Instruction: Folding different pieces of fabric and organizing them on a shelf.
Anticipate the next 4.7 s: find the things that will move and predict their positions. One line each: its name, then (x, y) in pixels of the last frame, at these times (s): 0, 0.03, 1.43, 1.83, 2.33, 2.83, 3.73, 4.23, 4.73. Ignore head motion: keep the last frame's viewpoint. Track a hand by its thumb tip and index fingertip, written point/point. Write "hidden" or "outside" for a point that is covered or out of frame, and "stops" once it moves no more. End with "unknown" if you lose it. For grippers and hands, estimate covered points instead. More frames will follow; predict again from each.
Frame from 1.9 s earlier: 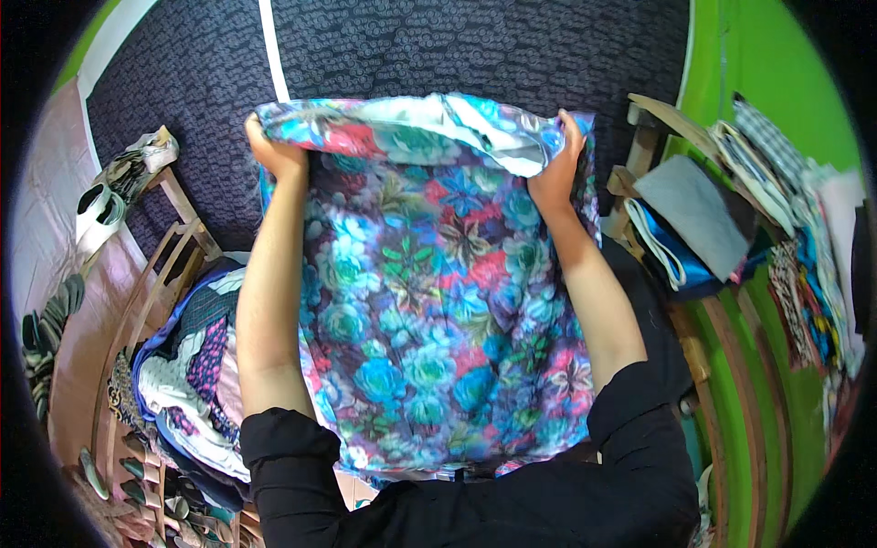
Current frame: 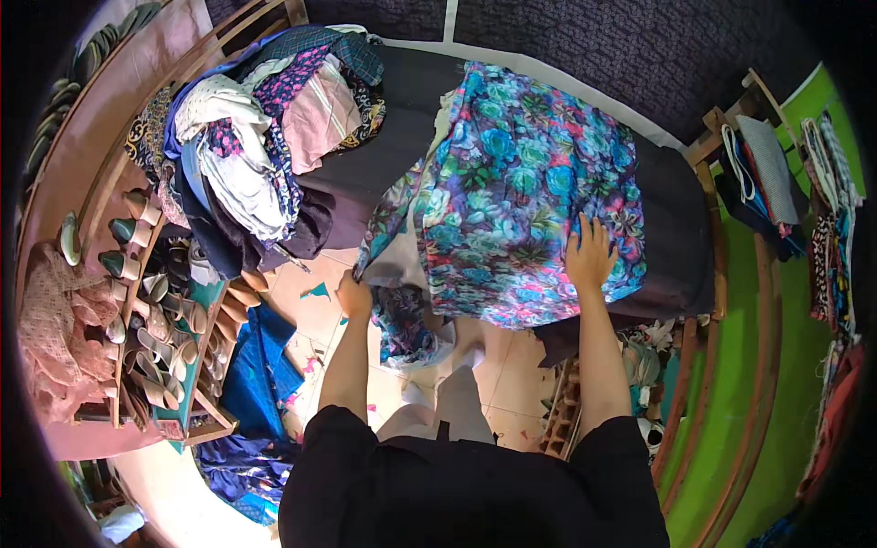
blue floral fabric: (514, 205) (517, 208) (543, 215) (557, 213) (555, 199) (563, 227) (510, 244) (512, 234) (549, 209)
left hand: (361, 278)/(357, 271) (355, 288)/(351, 281) (555, 273)/(575, 251) (441, 223)/(400, 201) (508, 221)/(515, 185) (520, 248)/(554, 217) (352, 276)/(356, 265) (368, 282)/(371, 283) (555, 268)/(556, 259)
right hand: (573, 235)/(582, 216) (574, 234)/(583, 215) (638, 348)/(643, 336) (703, 293)/(702, 285) (633, 363)/(632, 361) (651, 378)/(656, 365) (560, 283)/(554, 264) (399, 200)/(395, 203) (516, 224)/(517, 215)

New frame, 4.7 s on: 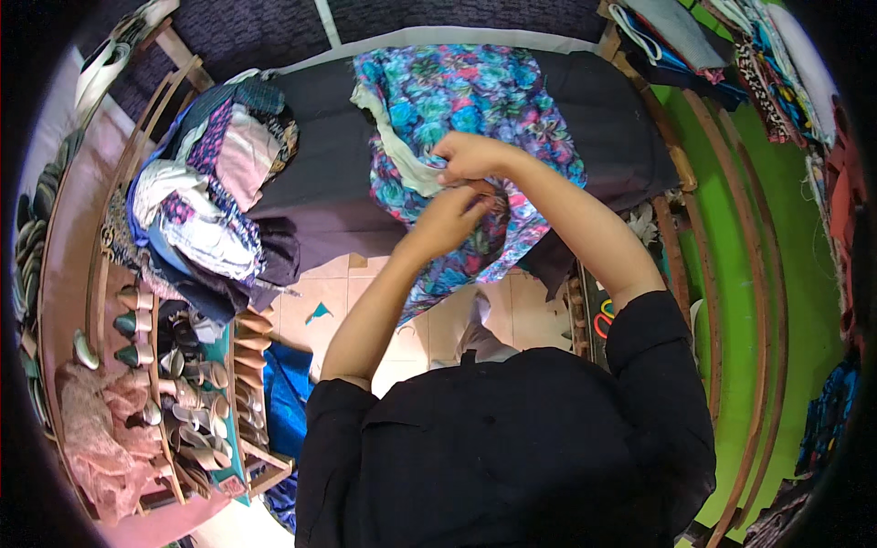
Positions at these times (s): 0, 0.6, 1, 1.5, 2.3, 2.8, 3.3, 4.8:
blue floral fabric: (466, 158) (462, 134) (464, 143) (463, 147) (467, 158) (468, 192) (480, 237) (545, 404)
left hand: (489, 207)/(490, 198) (431, 225)/(398, 209) (431, 245)/(429, 237) (430, 237)/(430, 236) (430, 268)/(423, 253) (432, 316)/(433, 297) (430, 361)/(438, 359) (438, 463)/(460, 457)
right hand: (443, 182)/(443, 174) (487, 137)/(467, 111) (492, 148)/(490, 135) (514, 208)/(538, 178) (509, 271)/(515, 262) (537, 322)/(540, 306) (548, 376)/(545, 359) (645, 419)/(637, 416)

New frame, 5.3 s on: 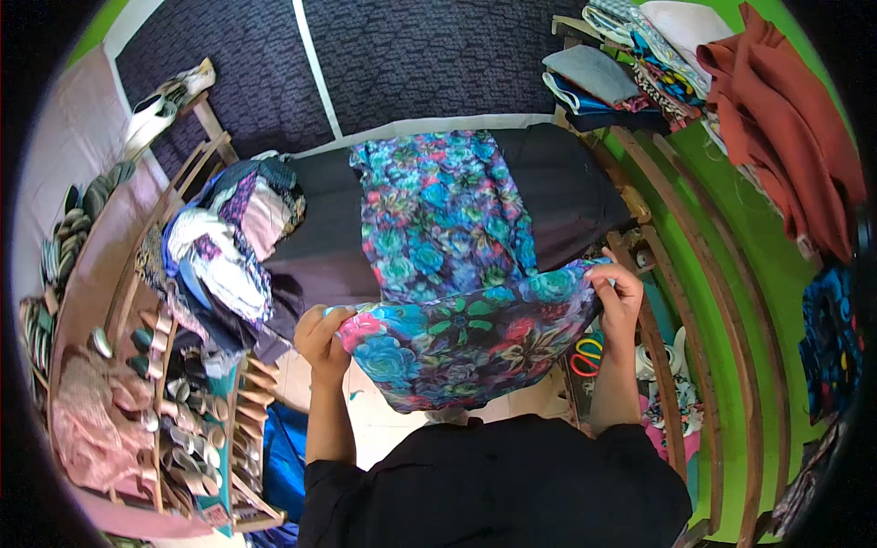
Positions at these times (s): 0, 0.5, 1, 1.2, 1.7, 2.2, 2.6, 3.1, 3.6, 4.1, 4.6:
blue floral fabric: (449, 274) (419, 157) (430, 203) (434, 193) (440, 195) (434, 192) (429, 185) (434, 186) (436, 190) (442, 230) (417, 163)
left hand: (349, 325)/(349, 308) (348, 190)/(335, 186) (370, 168)/(376, 180) (381, 153)/(386, 170) (382, 143)/(380, 153) (393, 164)/(393, 174) (380, 240)/(380, 241) (371, 269)/(361, 250) (330, 278)/(314, 258) (319, 334)/(293, 313) (288, 234)/(266, 222)
right hand: (594, 276)/(587, 277) (541, 155)/(535, 155) (475, 139)/(479, 140) (481, 152)/(489, 146) (476, 114)/(477, 114) (483, 164)/(494, 162) (514, 227)/(517, 228) (540, 229)/(540, 226) (557, 241)/(558, 238) (602, 283)/(598, 277) (572, 178)/(572, 176)

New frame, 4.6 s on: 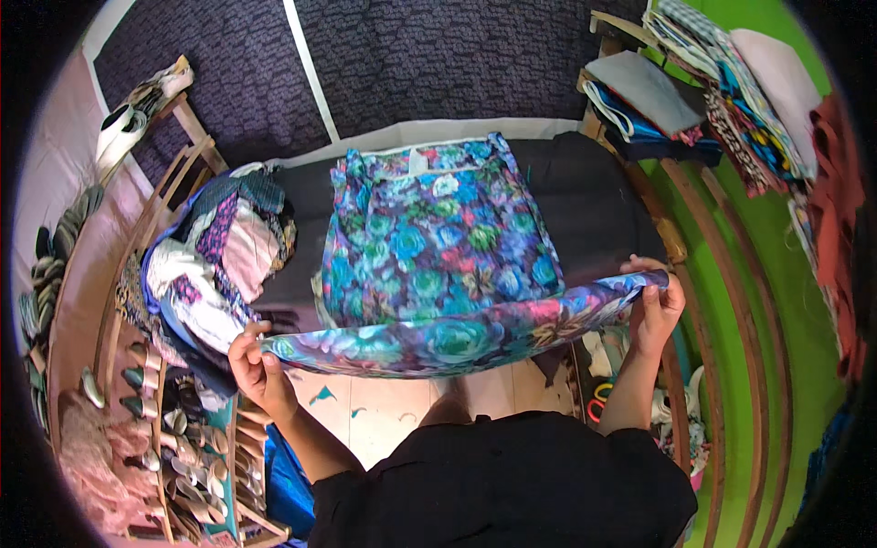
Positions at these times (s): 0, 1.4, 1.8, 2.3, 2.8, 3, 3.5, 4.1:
blue floral fabric: (443, 267) (428, 199) (432, 215) (434, 213) (439, 264) (436, 243) stops
left hand: (270, 354)/(241, 330) (384, 255)/(384, 222) (366, 309)/(358, 270) (348, 292)/(360, 265) (318, 347)/(332, 332) (303, 305)/(316, 288) (342, 205)/(346, 207) (454, 216)/(453, 193)
right hand: (644, 287)/(640, 277) (523, 233)/(534, 202) (535, 275)/(525, 240) (549, 266)/(531, 239) (605, 314)/(574, 304) (600, 272)/(591, 263) (540, 185)/(542, 185) (453, 207)/(456, 190)

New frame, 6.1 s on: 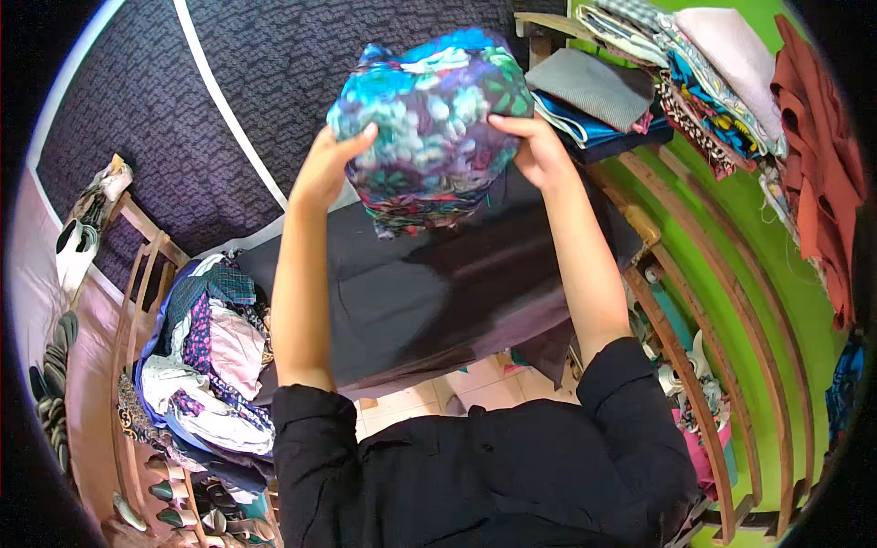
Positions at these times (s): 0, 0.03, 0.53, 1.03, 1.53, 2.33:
blue floral fabric: (429, 130) (427, 120) (446, 313) (449, 299) (450, 290) (669, 179)
left hand: (377, 129)/(383, 120) (376, 142)/(380, 128) (426, 343)/(425, 338) (409, 304)/(383, 301) (425, 290)/(415, 279) (597, 197)/(597, 178)
right hand: (492, 125)/(481, 110) (490, 132)/(481, 116) (488, 328)/(487, 316) (480, 283)/(503, 270) (476, 285)/(485, 268) (697, 178)/(707, 178)

